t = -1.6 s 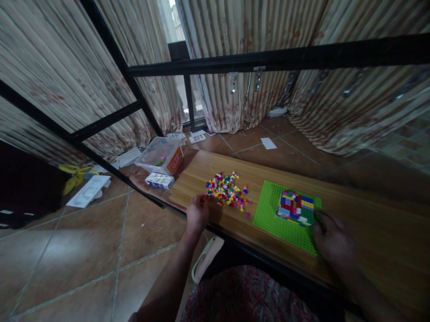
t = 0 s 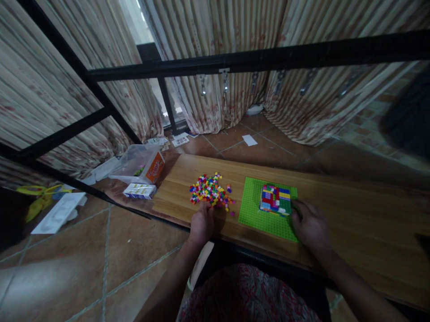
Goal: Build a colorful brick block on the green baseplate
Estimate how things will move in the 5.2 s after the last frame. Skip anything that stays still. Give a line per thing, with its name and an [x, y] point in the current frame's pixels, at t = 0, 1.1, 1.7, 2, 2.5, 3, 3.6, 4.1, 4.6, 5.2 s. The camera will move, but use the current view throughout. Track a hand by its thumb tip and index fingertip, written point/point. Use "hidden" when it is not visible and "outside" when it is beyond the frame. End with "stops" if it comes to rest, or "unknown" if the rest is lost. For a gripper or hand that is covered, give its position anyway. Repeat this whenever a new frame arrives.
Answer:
left hand: [211, 209]/[212, 209] [202, 203]/[203, 203] [200, 198]/[200, 196] [201, 188]/[199, 188] [202, 189]/[203, 189] [209, 191]/[210, 191] [220, 190]/[221, 190] [230, 191]/[229, 193] [216, 174]/[219, 173] [214, 178]/[220, 178]

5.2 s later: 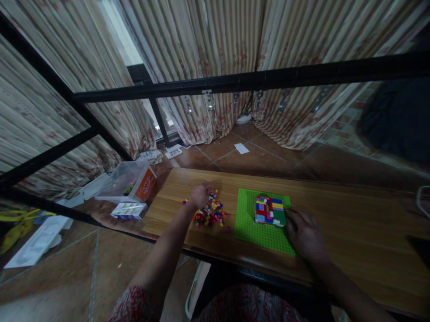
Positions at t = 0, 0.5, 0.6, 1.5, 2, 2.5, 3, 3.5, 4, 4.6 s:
small green brick: hidden hidden hidden hidden [216, 214] [237, 252] [249, 261] [278, 226] [272, 217] [271, 214]
left hand: [207, 192]/[213, 191] [206, 194]/[210, 195] [205, 196]/[210, 196] [207, 199]/[209, 197] [218, 217]/[216, 215] [238, 253]/[237, 251] [252, 263]/[246, 258] [211, 231]/[210, 228] stops
right hand: [286, 221]/[284, 211] [287, 223]/[284, 213] [287, 223]/[284, 213] [287, 222]/[285, 212] [298, 219]/[293, 213] [240, 256]/[236, 254] [252, 264]/[247, 265] [279, 232]/[276, 228] [273, 219]/[272, 218] [274, 217]/[276, 214]

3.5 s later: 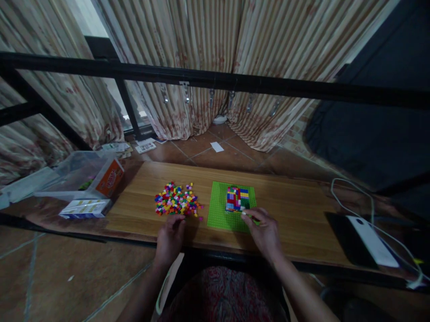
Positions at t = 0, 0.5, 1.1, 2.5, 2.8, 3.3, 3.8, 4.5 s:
small green brick: [243, 212] [240, 205] [239, 203] hidden [199, 233] [198, 224] [198, 218] hidden
small red brick: hidden hidden hidden [181, 226] [195, 235] [193, 246] [186, 245] [180, 238]
left hand: [184, 222]/[184, 220] [184, 222]/[184, 219] [184, 222]/[184, 219] [185, 227]/[183, 223] [198, 240]/[195, 235] [200, 249]/[198, 249] [188, 245]/[187, 240] [183, 240]/[181, 238]
right hand: [244, 216]/[242, 214] [240, 206]/[239, 206] [241, 205]/[242, 203] unknown

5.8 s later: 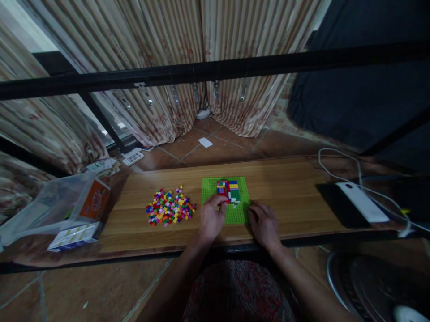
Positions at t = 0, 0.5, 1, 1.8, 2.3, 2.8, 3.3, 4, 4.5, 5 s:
small yellow brick: hidden hidden hidden hidden hidden hidden hidden hidden [209, 200] [226, 189]
left hand: [226, 204]/[230, 202] [228, 202]/[231, 201] [228, 201]/[230, 202] [221, 208]/[223, 196] [199, 235]/[201, 223] [175, 230]/[177, 223] [174, 227]/[176, 223] [172, 221]/[174, 219] [206, 202]/[209, 201] [224, 190]/[228, 187]
right hand: [250, 213]/[248, 209] [251, 213]/[248, 211] [250, 213]/[248, 211] [249, 213]/[247, 211] [240, 227]/[239, 222] [236, 222]/[236, 221] stops

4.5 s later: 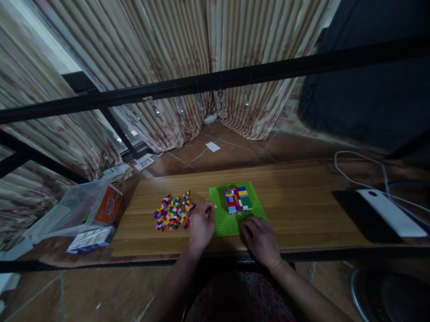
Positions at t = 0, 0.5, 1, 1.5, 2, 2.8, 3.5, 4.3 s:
small yellow brick: [215, 207] [233, 195] [234, 195] hidden hidden [236, 197] stops
left hand: [212, 209]/[215, 208] [231, 196]/[235, 193] [235, 197]/[236, 196] [233, 197]/[238, 200] [234, 199]/[236, 202] [190, 227]/[194, 225] [180, 228]/[182, 223] [181, 223]/[183, 222]

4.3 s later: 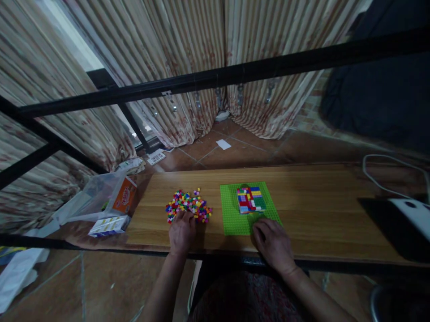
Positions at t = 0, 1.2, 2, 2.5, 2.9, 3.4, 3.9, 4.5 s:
small yellow brick: hidden [244, 203] [248, 195] [248, 196] hidden hidden hidden hidden
left hand: [192, 217]/[194, 217] [242, 205]/[243, 206] [248, 200]/[246, 202] [250, 200]/[251, 204] [247, 197]/[248, 204] [247, 197]/[246, 199] [239, 204]/[243, 207] [173, 231]/[175, 228]

